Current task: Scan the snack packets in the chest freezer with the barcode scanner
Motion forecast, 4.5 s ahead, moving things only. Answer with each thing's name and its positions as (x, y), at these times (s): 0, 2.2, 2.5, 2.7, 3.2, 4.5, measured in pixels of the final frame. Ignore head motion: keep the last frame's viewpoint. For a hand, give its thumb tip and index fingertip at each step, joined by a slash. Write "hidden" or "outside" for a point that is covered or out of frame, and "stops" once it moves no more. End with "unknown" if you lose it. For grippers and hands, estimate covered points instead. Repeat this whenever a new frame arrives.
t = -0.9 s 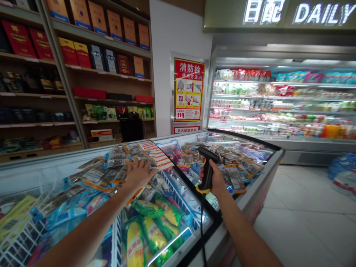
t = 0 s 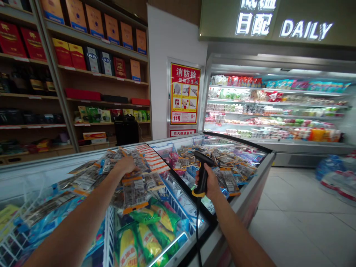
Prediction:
black and yellow barcode scanner: (202, 172) (213, 171) (211, 173) (211, 175) (207, 178) (199, 184)
clear snack packet with orange edge: hidden hidden hidden (161, 178) (159, 177) (169, 152)
right hand: (204, 163)/(200, 166) (217, 163)/(212, 164) (215, 163)/(210, 168) (212, 165)/(208, 169) (209, 168)/(202, 170) (199, 170)/(192, 177)

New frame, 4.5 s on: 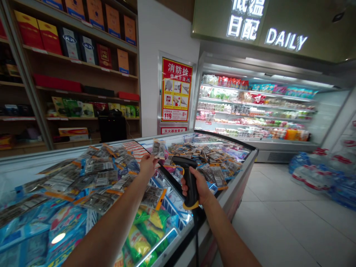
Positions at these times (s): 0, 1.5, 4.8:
black and yellow barcode scanner: (189, 180) (202, 172) (204, 173)
right hand: (189, 167)/(182, 174) (205, 164)/(200, 166) (206, 165)/(203, 169)

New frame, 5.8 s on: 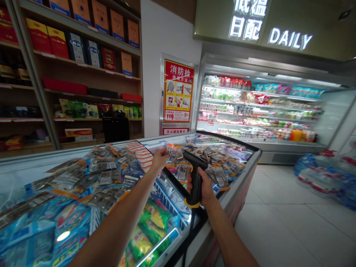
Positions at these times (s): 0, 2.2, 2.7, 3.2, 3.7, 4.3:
black and yellow barcode scanner: (195, 177) (209, 172) (209, 172) (197, 174) (197, 175) (200, 174)
clear snack packet with orange edge: hidden (147, 182) (158, 171) (158, 155) (159, 153) (162, 151)
left hand: (170, 156)/(173, 149) (150, 182)/(151, 180) (154, 172)/(163, 168) (159, 164)/(159, 153) (161, 161)/(162, 150) (167, 160)/(167, 149)
right hand: (198, 168)/(190, 171) (212, 165)/(206, 168) (212, 164)/(207, 167) (200, 164)/(193, 167) (200, 163)/(193, 169) (204, 164)/(196, 168)

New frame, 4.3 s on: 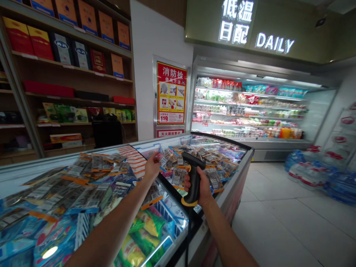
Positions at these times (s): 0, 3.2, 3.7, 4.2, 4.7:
black and yellow barcode scanner: (194, 177) (196, 174) (189, 176) (204, 171) (211, 172)
clear snack packet with orange edge: hidden (152, 164) (161, 159) (173, 157) (184, 155)
left hand: (160, 164)/(160, 153) (153, 166)/(150, 163) (160, 160)/(157, 157) unknown
right hand: (197, 166)/(189, 171) (199, 166)/(193, 168) (194, 166)/(186, 169) (208, 163)/(201, 166) (214, 166)/(210, 169)

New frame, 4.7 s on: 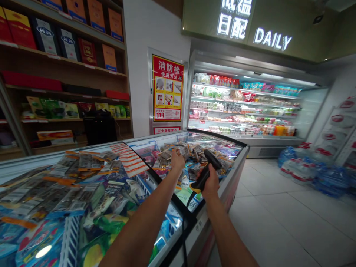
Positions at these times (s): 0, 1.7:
black and yellow barcode scanner: (206, 170) (177, 171)
left hand: (180, 155)/(179, 149) (117, 167)/(112, 171)
right hand: (210, 163)/(205, 167) (179, 161)/(174, 164)

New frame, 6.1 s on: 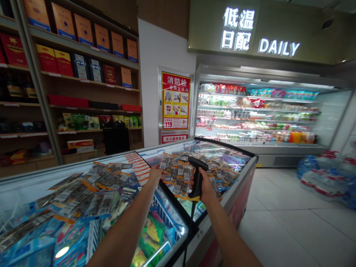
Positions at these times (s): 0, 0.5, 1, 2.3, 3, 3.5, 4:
black and yellow barcode scanner: (197, 177) (212, 178) (197, 182) (168, 201) (211, 181) (203, 184) (188, 182)
clear snack packet with orange edge: (158, 163) (170, 171) hidden hidden hidden hidden hidden
clear snack packet with orange edge: hidden hidden hidden (137, 169) (176, 159) hidden hidden
bunch of orange-edged snack packets: (78, 197) (78, 197) (78, 197) (78, 197) (78, 197) (78, 197) (89, 201)
left hand: (163, 170)/(165, 166) (181, 167)/(183, 164) unknown
right hand: (198, 167)/(194, 172) (213, 168)/(208, 173) (199, 171)/(195, 177) (165, 185)/(161, 192) (209, 171)/(206, 176) (201, 173)/(199, 178) (186, 173)/(185, 177)

